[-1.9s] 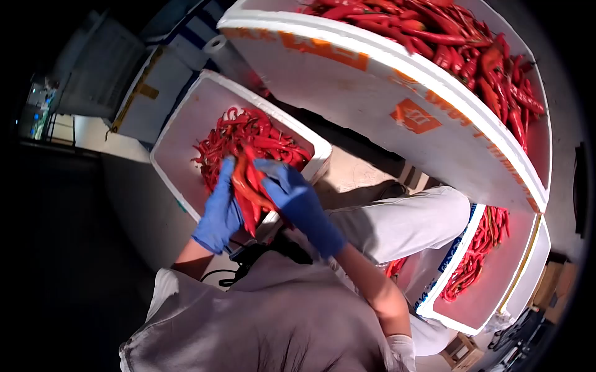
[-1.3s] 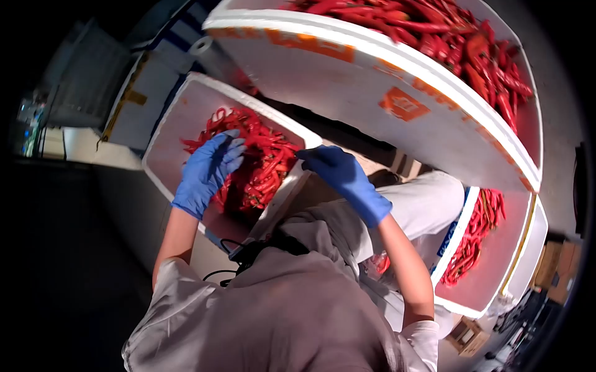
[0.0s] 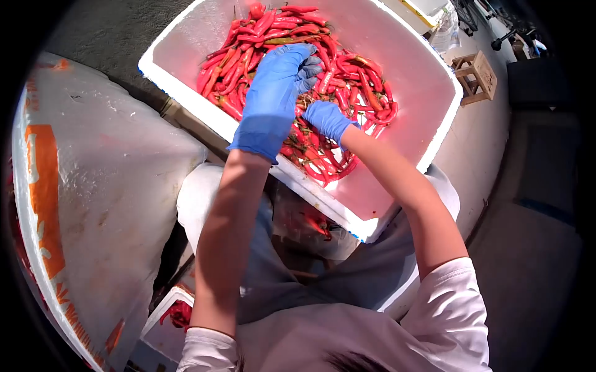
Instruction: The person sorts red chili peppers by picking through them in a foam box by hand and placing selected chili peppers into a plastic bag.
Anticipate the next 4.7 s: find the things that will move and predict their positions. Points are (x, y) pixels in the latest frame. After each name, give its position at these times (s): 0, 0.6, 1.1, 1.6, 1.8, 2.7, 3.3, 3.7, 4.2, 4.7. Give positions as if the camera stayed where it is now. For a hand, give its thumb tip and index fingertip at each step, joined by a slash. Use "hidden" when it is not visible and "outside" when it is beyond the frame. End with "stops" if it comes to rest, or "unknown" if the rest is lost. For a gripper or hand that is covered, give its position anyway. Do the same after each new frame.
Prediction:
bright red chili pepper: hidden (353, 57) (330, 47) (313, 53) (294, 75) (291, 77) (288, 76) (311, 90) (298, 84) (288, 82)
orange-red chili pepper: hidden hidden hidden hidden hidden hidden (340, 88) (329, 81) (310, 76) (301, 71)
left hand: (305, 47)/(314, 49) (293, 42)/(295, 37) (326, 42)/(329, 31) (300, 33)/(312, 29) (292, 33)/(306, 31) (286, 35)/(298, 33) (290, 40)/(301, 36) (328, 60)/(334, 55) (304, 50)/(309, 49) (296, 46)/(300, 42)
right hand: (313, 117)/(311, 113) (370, 77)/(360, 89) (360, 69)/(351, 81) (358, 66)/(351, 78) (323, 122)/(327, 122) (287, 148)/(287, 146) (335, 59)/(315, 62) (358, 37)/(345, 37) (311, 132)/(315, 132) (330, 77)/(331, 79)

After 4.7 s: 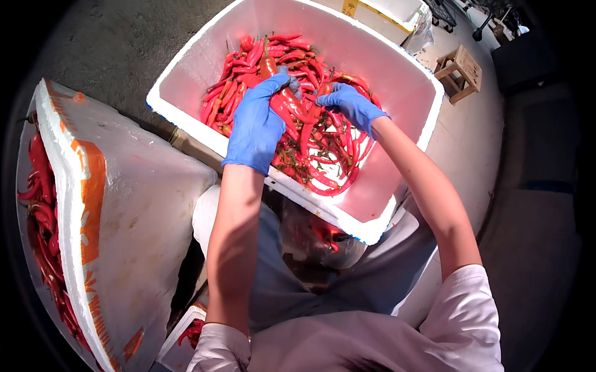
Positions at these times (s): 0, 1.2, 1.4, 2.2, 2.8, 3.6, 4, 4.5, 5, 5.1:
bright red chili pepper: (278, 108) (288, 115) (280, 111) (291, 113) (301, 111) (274, 103) (273, 102) (273, 102) (293, 100) (291, 103)
orange-red chili pepper: (288, 97) (290, 79) (277, 73) (295, 76) (279, 63) (257, 49) (273, 74) (293, 109) (292, 53) (289, 53)
long dark red chili pepper: (310, 121) (316, 77) (302, 71) (319, 78) (309, 91) (284, 88) (281, 85) (279, 85) (300, 81) (292, 80)
glossy red chili pepper: hidden hidden hidden hidden hidden hidden hidden hidden (331, 61) (320, 82)
left hand: (281, 76)/(284, 72) (304, 83)/(299, 71) (289, 77)/(288, 69) (306, 82)/(307, 70) (303, 70)/(318, 67) (268, 68)/(274, 61) (279, 67)/(284, 59) (269, 67)/(272, 61) (291, 69)/(302, 54) (286, 68)/(297, 54)
right hand: (316, 98)/(318, 100) (345, 58)/(342, 60) (346, 77)/(339, 59) (346, 56)/(331, 57) (325, 76)/(317, 77) (328, 132)/(329, 130) (294, 130)/(295, 127) (308, 106)/(314, 108) (335, 87)/(339, 64) (320, 96)/(314, 77)

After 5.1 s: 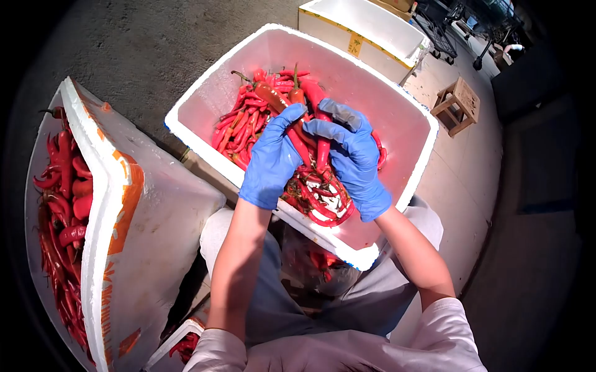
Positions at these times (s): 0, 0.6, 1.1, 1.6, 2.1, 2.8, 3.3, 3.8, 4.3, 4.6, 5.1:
bright red chili pepper: (296, 141) (303, 152) (287, 142) (289, 142) (275, 137) (292, 152) (307, 161) (296, 157) (296, 163) (270, 140) (296, 148)
orange-red chili pepper: (297, 98) (307, 103) (276, 97) (278, 96) (260, 93) (290, 105) (317, 113) (303, 106) (313, 117) (260, 90) hidden
long dark red chili pepper: (298, 121) (304, 132) (291, 129) (293, 128) (277, 121) (297, 136) (311, 144) (299, 138) (302, 147) (271, 122) (306, 134)
glossy red chili pepper: (321, 126) (329, 147) (307, 125) (309, 124) (294, 118) (313, 135) (333, 145) (320, 139) (323, 146) (286, 118) hidden
long thick red chili pepper: hidden hidden hidden hidden (337, 167) (345, 124) (344, 110) (330, 102) (343, 120) (343, 87) (309, 95)
left hand: (294, 111)/(304, 98) (305, 119)/(314, 110) (285, 107)/(292, 98) (287, 109)/(292, 97) (269, 103)/(277, 93) (293, 114)/(302, 107) (314, 127)/(325, 120) (301, 118)/(312, 111) (308, 125)/(323, 118) (270, 103)/(271, 89) (305, 109)/(303, 98)
right hand: (321, 137)/(316, 121) (326, 131)/(328, 115) (318, 158)/(321, 156) (317, 202)/(319, 202) (321, 144)/(320, 153) (348, 109)/(344, 111) (359, 101)/(353, 104) (356, 108)/(364, 86) (363, 111)/(358, 96) (359, 115)/(360, 127) (326, 129)/(325, 115)

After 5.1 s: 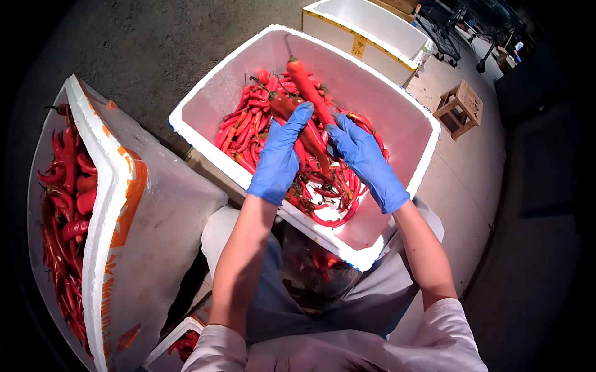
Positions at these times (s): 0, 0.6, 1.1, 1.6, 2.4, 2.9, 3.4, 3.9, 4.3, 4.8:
bright red chili pepper: (298, 148) (300, 154) (291, 153) (280, 148) (272, 145) (302, 154) hidden hidden hidden hidden
orange-red chili pepper: hidden hidden hidden hidden hidden hidden (308, 104) (295, 201) hidden hidden
long dark red chili pepper: (307, 134) (304, 139) (295, 140) (287, 137) (277, 133) (307, 140) (304, 138) (282, 243) outside hidden
long thick red chili pepper: (311, 96) (298, 115) (290, 118) (275, 115) (267, 113) (309, 116) (302, 117) (285, 219) (193, 370) hidden
plump red chili pepper: hidden hidden hidden hidden (329, 121) (328, 107) (325, 109) (314, 187) (185, 359) hidden
left hand: (307, 110)/(305, 99) (292, 108)/(315, 114) (288, 108)/(286, 105) (269, 104)/(276, 103) (259, 101)/(266, 97) (300, 114)/(310, 109) (302, 109)/(326, 93) (296, 228)/(312, 207) outside/(193, 357) outside
right hand: (327, 129)/(327, 116) (346, 117)/(331, 127) (340, 123)/(335, 131) (302, 188)/(304, 188) (338, 124)/(323, 144) (342, 116)/(338, 100) (382, 98)/(362, 99) (314, 219)/(318, 157) (205, 368)/(182, 351) outside

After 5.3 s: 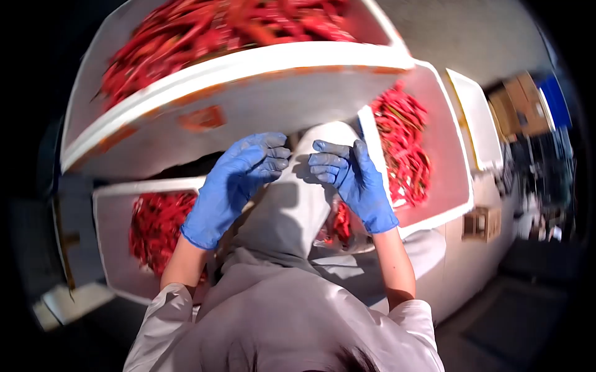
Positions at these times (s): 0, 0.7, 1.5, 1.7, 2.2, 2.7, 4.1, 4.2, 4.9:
red chili pepper with green cap: hidden hidden (397, 129) (428, 140) (430, 130) (437, 159) (438, 171) (440, 174) (436, 144)
left hand: (259, 149)/(276, 139) (397, 97)/(399, 96) (405, 107)/(409, 102) (419, 132)/(433, 127) (435, 147)/(434, 141) (439, 172)/(442, 163) (439, 182)/(439, 180) (440, 185)/(440, 185) (442, 157)/(441, 155)
right hand: (365, 141)/(320, 146) (405, 144)/(402, 147) (397, 131)/(395, 133) (434, 136)/(425, 134) (476, 155)/(458, 131) (465, 148)/(449, 129) (446, 142)/(437, 131) (432, 149)/(434, 135) (468, 150)/(451, 126)

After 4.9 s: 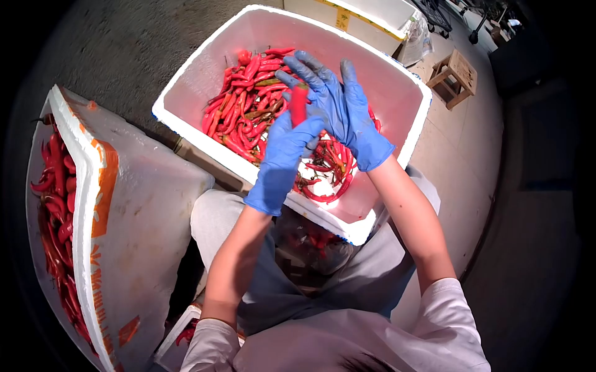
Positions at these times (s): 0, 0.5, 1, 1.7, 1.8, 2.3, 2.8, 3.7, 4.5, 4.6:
red chili pepper with green cap: (299, 108) (287, 107) (262, 99) (307, 120) (313, 124) (284, 96) (271, 114) (255, 109) (263, 108) (262, 108)
left hand: (322, 117)/(322, 109) (303, 115)/(300, 114) (290, 107)/(286, 104) (319, 132)/(311, 124) (324, 135)/(316, 126) (301, 104)/(303, 106) (270, 104)/(277, 99) (266, 100)/(269, 96) (272, 97)/(278, 97) (270, 97)/(279, 101)
right hand: (354, 58)/(300, 56) (334, 67)/(280, 66) (301, 109)/(300, 102) (286, 152)/(279, 121) (298, 133)/(295, 117) (314, 132)/(320, 129) (313, 173)/(314, 169) (310, 109)/(300, 102) (310, 107)/(305, 109) (315, 111)/(310, 111)

